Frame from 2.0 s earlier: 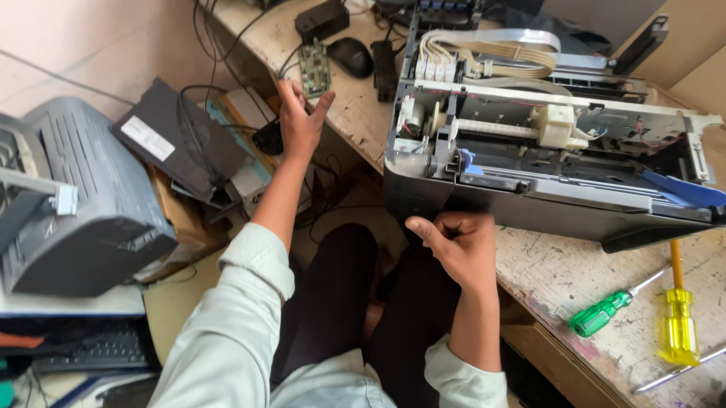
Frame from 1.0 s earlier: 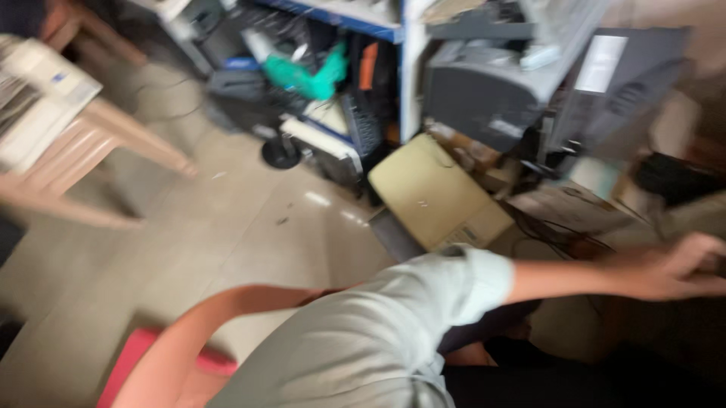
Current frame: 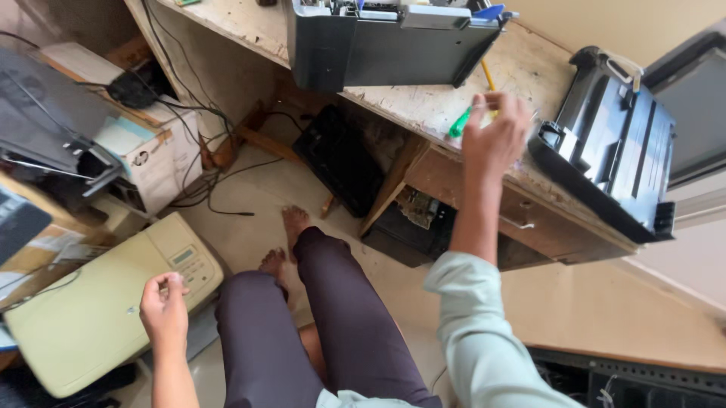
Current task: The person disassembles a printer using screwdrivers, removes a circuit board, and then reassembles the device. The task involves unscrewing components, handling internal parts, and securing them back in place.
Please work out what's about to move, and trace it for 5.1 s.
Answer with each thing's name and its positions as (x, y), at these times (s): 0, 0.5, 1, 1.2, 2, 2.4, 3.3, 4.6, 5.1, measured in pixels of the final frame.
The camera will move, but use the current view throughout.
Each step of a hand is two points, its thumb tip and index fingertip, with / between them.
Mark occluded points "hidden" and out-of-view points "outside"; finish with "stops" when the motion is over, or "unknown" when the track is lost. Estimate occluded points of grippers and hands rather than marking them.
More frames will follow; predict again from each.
long yellow screwdriver: (489, 79) (485, 84) (112, 312) outside outside outside hidden hidden hidden
left hand: (173, 277)/(173, 278) (172, 337)/(176, 332) outside outside outside outside unknown
right hand: (474, 91)/(478, 99) (489, 110)/(489, 114) (234, 348)/(236, 349) outside outside outside outside unknown

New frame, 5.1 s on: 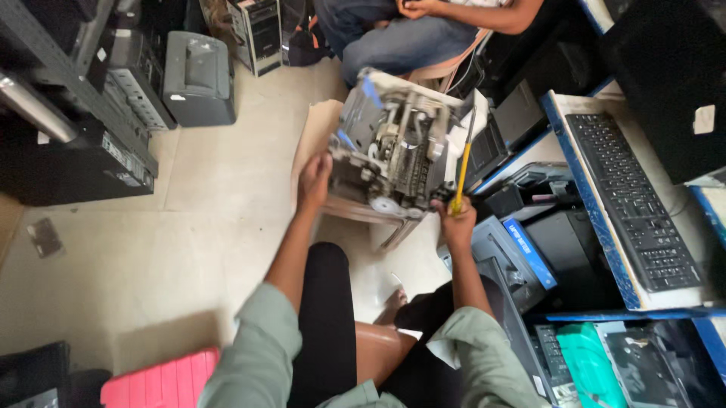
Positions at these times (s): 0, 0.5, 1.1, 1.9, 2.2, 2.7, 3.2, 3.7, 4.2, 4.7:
long yellow screwdriver: (465, 168) (472, 143) (470, 125) (385, 142) (424, 109) (396, 139) (481, 86) (488, 126) (465, 122) (455, 120)
opened white printer: (399, 145) (375, 144) (347, 140) (380, 131) (377, 130) (376, 126) (370, 121) (363, 139) (361, 134) (358, 133)
left hand: (331, 165)/(332, 164) (368, 204)/(360, 202) (401, 212)/(395, 209) (389, 157)/(391, 152) (387, 155)/(389, 150) (387, 156)/(393, 146) (394, 135)/(395, 130) (407, 145)/(398, 138) (399, 140)/(397, 135) (400, 134)/(393, 127)
right hand: (433, 208)/(451, 217) (437, 186)/(443, 196) (431, 159)/(440, 171) (429, 161)/(437, 146) (436, 147)/(441, 141) (438, 144)/(445, 139) (456, 133)/(464, 151) (433, 183)/(449, 187) (434, 173)/(448, 185) (431, 170)/(442, 183)

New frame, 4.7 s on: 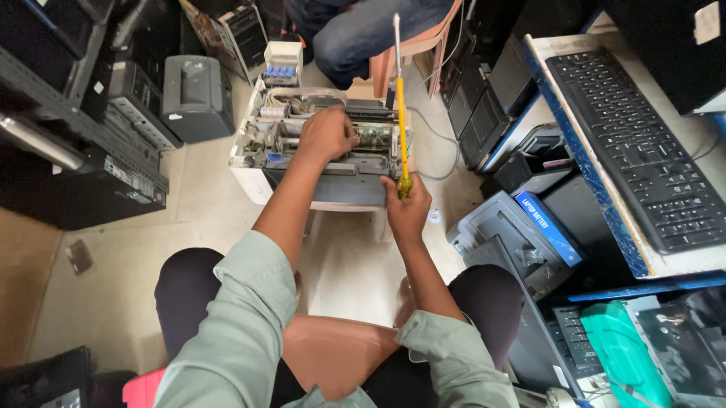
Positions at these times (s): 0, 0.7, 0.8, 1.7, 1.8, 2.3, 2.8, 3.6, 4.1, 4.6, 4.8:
long yellow screwdriver: (402, 119) (410, 111) (409, 109) (416, 112) (411, 112) (402, 110) (396, 110) (436, 107) (427, 231) (409, 245) (413, 241)
opened white printer: (322, 145) (312, 140) (312, 141) (315, 145) (313, 146) (306, 150) (306, 150) (326, 145) (330, 151) (327, 152) (325, 153)
left hand: (354, 142)/(346, 135) (352, 140)/(346, 136) (351, 138)/(348, 136) (357, 143)/(355, 139) (362, 143)/(359, 137) (353, 136)/(349, 139) (356, 138)/(360, 137) (348, 173)/(336, 161) (366, 170)/(356, 164) stops
right hand: (383, 176)/(398, 189) (382, 170)/(397, 186) (383, 171)/(399, 187) (385, 172)/(400, 188) (383, 173)/(398, 188) (377, 173)/(394, 187) (375, 173)/(392, 189) (395, 170)/(408, 181) (423, 264)/(420, 280) (425, 286)/(417, 307) (427, 285)/(421, 308)

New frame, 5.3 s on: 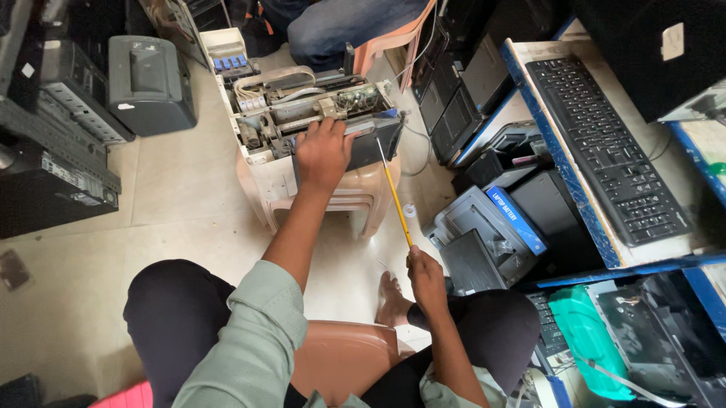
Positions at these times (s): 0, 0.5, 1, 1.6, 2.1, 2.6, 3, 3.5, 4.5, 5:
long yellow screwdriver: (398, 206) (401, 192) (402, 186) (399, 187) (400, 185) (392, 181) (391, 179) (389, 182) (386, 189) (386, 190)
left hand: (356, 137)/(342, 133) (358, 137)/(344, 133) (357, 138)/(344, 134) (358, 140)/(345, 136) (361, 142)/(344, 135) (360, 139)/(341, 136) (357, 136)/(341, 133) (354, 135)/(340, 130) (366, 154)/(375, 152) (368, 149)/(374, 149)
right hand: (414, 249)/(408, 270) (416, 235)/(415, 233) (418, 226)/(421, 214) (423, 223)/(412, 214) (411, 223)/(417, 210) (405, 226)/(402, 209) (412, 209)/(394, 207) (408, 214)/(397, 204) (399, 226)/(398, 214) (395, 230)/(402, 212)

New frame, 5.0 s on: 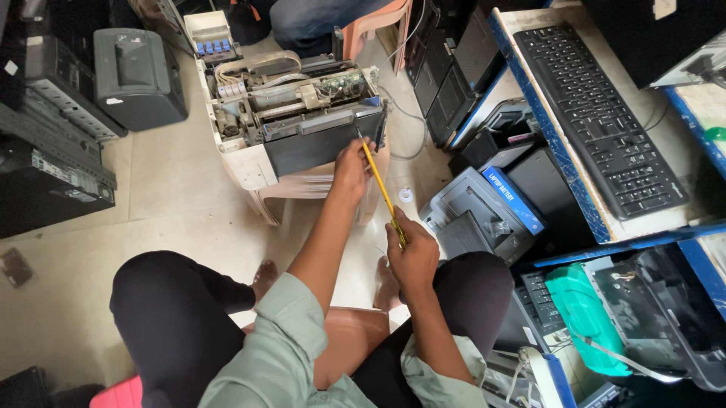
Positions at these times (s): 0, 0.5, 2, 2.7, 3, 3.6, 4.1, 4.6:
long yellow screwdriver: (380, 184) (378, 175) (382, 192) (402, 135) (404, 124) (399, 112) (387, 107) (376, 117)
opened white printer: (293, 111) (293, 111) (293, 115) (300, 102) (301, 100) (296, 92) (293, 95) (280, 110)
left hand: (362, 141)/(368, 141) (349, 136)/(345, 135) (336, 107)/(333, 88) (342, 103)/(335, 102) (343, 104)/(335, 103) (339, 97)/(334, 95) (334, 96)/(332, 95) (350, 112)/(335, 111)
right hand: (388, 226)/(395, 207) (396, 220)/(392, 206) (400, 237)/(391, 224) (423, 172)/(427, 164) (421, 147)/(425, 139) (414, 134)/(417, 128) (411, 141)/(410, 124) (392, 130)/(402, 133)

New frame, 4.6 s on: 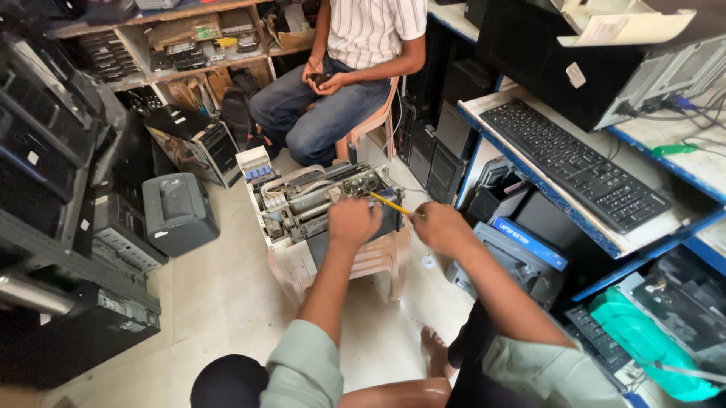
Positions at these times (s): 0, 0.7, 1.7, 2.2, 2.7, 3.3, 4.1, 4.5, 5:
long yellow screwdriver: (395, 206) (382, 196) (388, 195) (394, 205) (401, 211) stops
opened white printer: (321, 211) (308, 198) (311, 195) (319, 206) (319, 200) (321, 206) (315, 202) (320, 203) (312, 195)
left hand: (376, 205)/(363, 206) (376, 203)/(364, 199) (382, 198)/(370, 194) (392, 206)/(382, 186) (389, 205)/(383, 201) (390, 202)/(387, 199) (404, 202)/(391, 207) (406, 195)/(394, 209) (399, 193)/(393, 205)
right hand: (409, 214)/(418, 216) (413, 223)/(406, 200) (422, 226)/(413, 201) (422, 231)/(413, 206) (413, 229)/(418, 220) (415, 231)/(422, 205) (415, 229)/(410, 214) (416, 232)/(415, 215) (410, 223)/(405, 213)

